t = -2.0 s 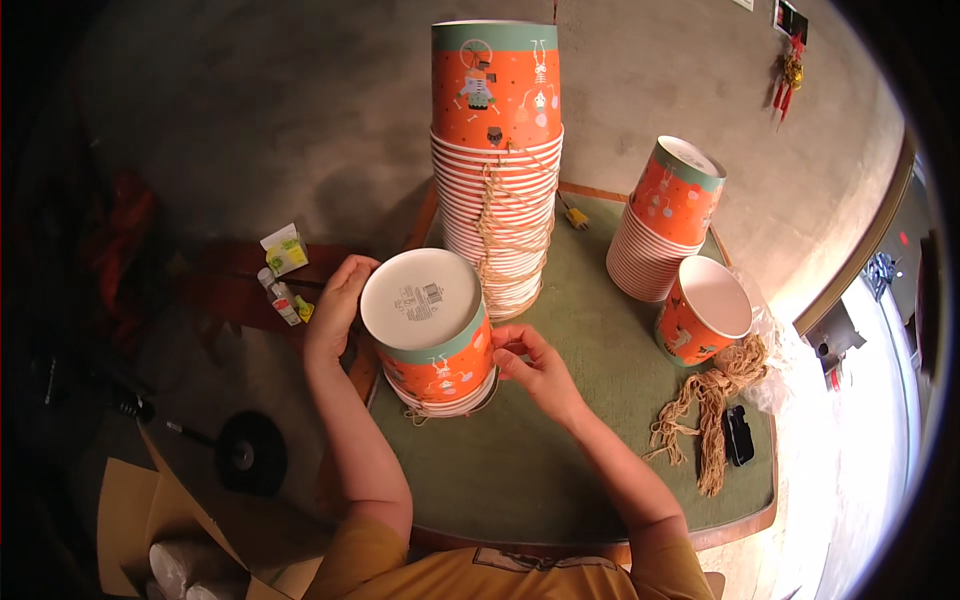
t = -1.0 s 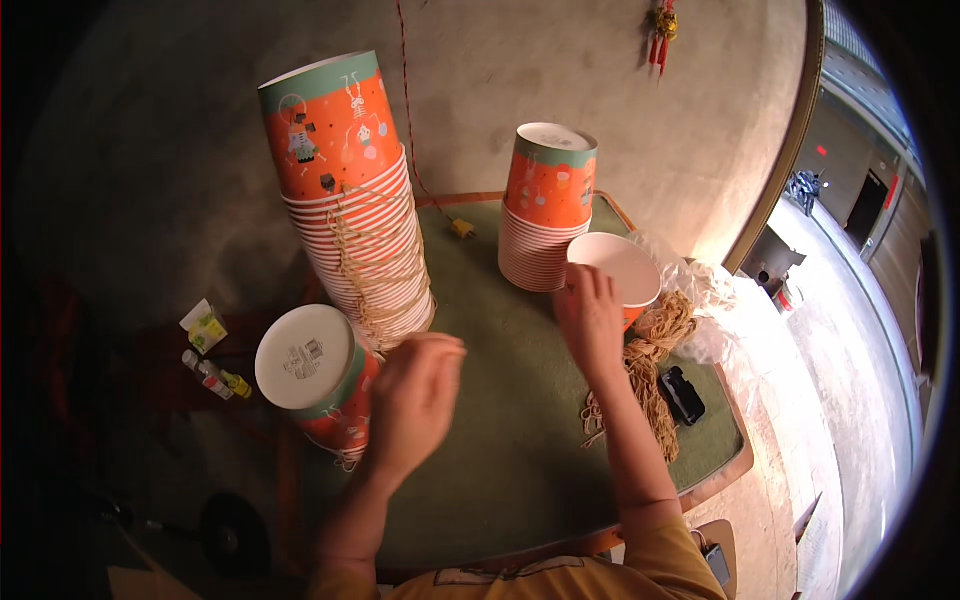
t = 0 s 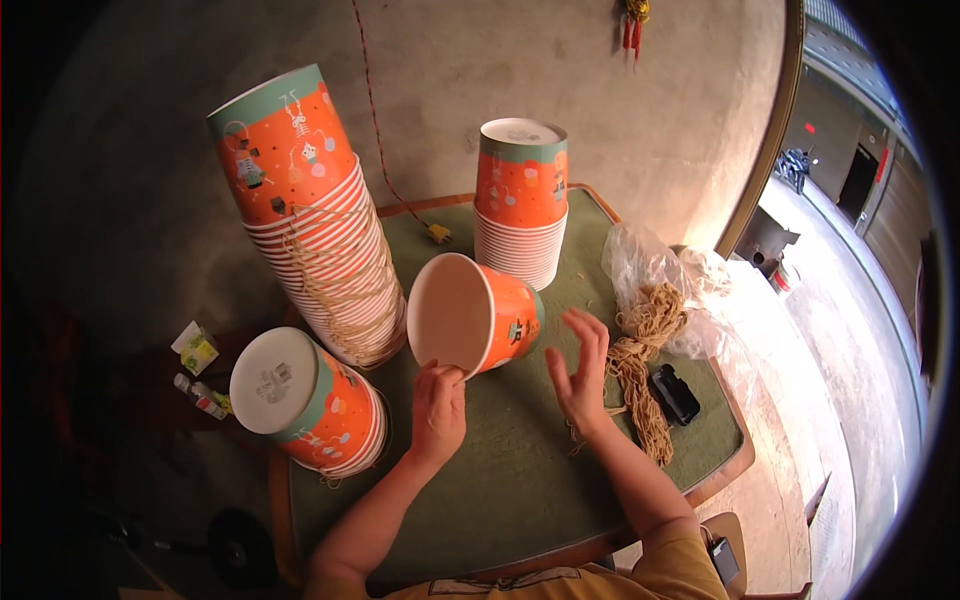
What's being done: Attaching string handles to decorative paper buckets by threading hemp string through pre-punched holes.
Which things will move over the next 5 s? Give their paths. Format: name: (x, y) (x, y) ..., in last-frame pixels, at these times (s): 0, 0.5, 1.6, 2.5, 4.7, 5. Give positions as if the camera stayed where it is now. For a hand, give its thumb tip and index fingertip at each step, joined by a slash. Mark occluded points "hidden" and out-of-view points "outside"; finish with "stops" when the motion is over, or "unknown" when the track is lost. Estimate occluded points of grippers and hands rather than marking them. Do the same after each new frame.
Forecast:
left hand: (461, 383)/(461, 371) (438, 386)/(439, 371) (426, 382)/(432, 368) (426, 380)/(433, 371) (443, 382)/(446, 367) (438, 379)/(440, 365)
right hand: (549, 352)/(567, 316) (547, 352)/(534, 355) (581, 272)/(588, 277) (716, 261)/(711, 261) (526, 342)/(548, 293) (503, 369)/(523, 307)

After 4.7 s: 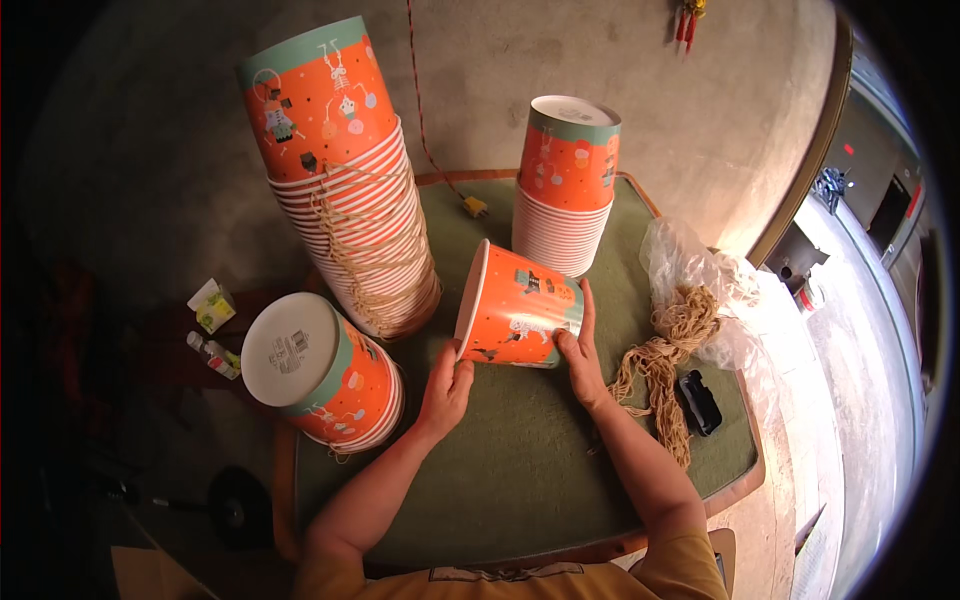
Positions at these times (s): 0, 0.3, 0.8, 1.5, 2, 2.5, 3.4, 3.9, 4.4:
single orange paper bucket: (519, 307) (507, 309) (507, 311) (495, 308) stops
left hand: (467, 363)/(472, 348) (463, 360)/(466, 345) (470, 360)/(474, 349) (479, 361)/(476, 337) (475, 357)/(476, 337) (476, 359)/(473, 346) (466, 354)/(466, 345) (462, 356)/(463, 346) (454, 348)/(460, 340)
right hand: (559, 331)/(585, 282) (532, 357)/(558, 294) (553, 340)/(551, 303) (546, 341)/(552, 301) (539, 342)/(545, 325) (562, 329)/(562, 334) (559, 333)/(559, 347) (568, 321)/(559, 331) (537, 349)/(535, 331)

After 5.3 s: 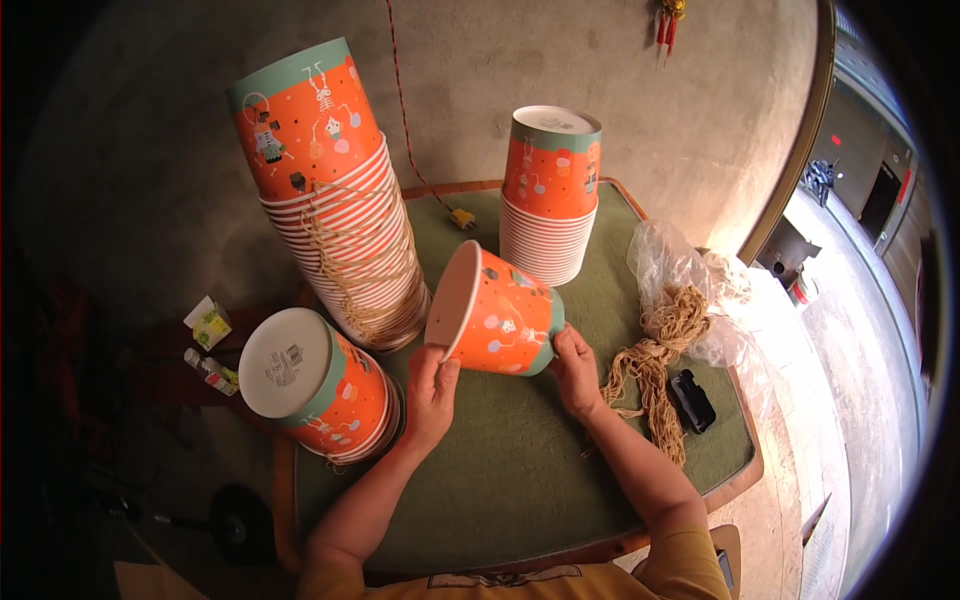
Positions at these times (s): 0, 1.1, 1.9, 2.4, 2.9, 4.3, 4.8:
single orange paper bucket: (494, 312) (489, 315) (494, 319) (485, 319) (485, 319) (473, 322) (476, 321)
left hand: (453, 360)/(453, 354) (449, 359)/(451, 351) (455, 361)/(455, 355) (455, 363)/(454, 354) (491, 399)/(505, 386) (486, 377)/(501, 353) (488, 373)/(503, 347)
right hand: (558, 331)/(551, 344) (550, 339)/(543, 341) (567, 327)/(556, 340) (558, 326)/(549, 345) (557, 330)/(540, 339) (588, 346)/(588, 343) (621, 348)/(630, 346)

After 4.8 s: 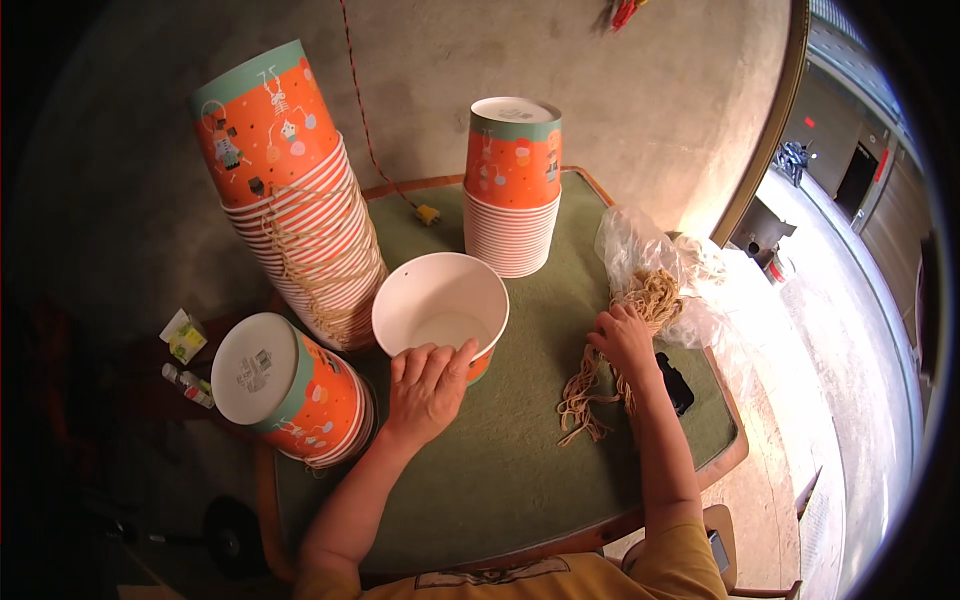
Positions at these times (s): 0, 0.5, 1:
piece of hemp string: (600, 342) (522, 374) (520, 375)
left hand: (458, 366)/(470, 340) (482, 393)/(494, 371) (494, 392)/(500, 367)
right hand: (593, 334)/(602, 331) (510, 381)/(513, 369) (501, 381)/(505, 377)

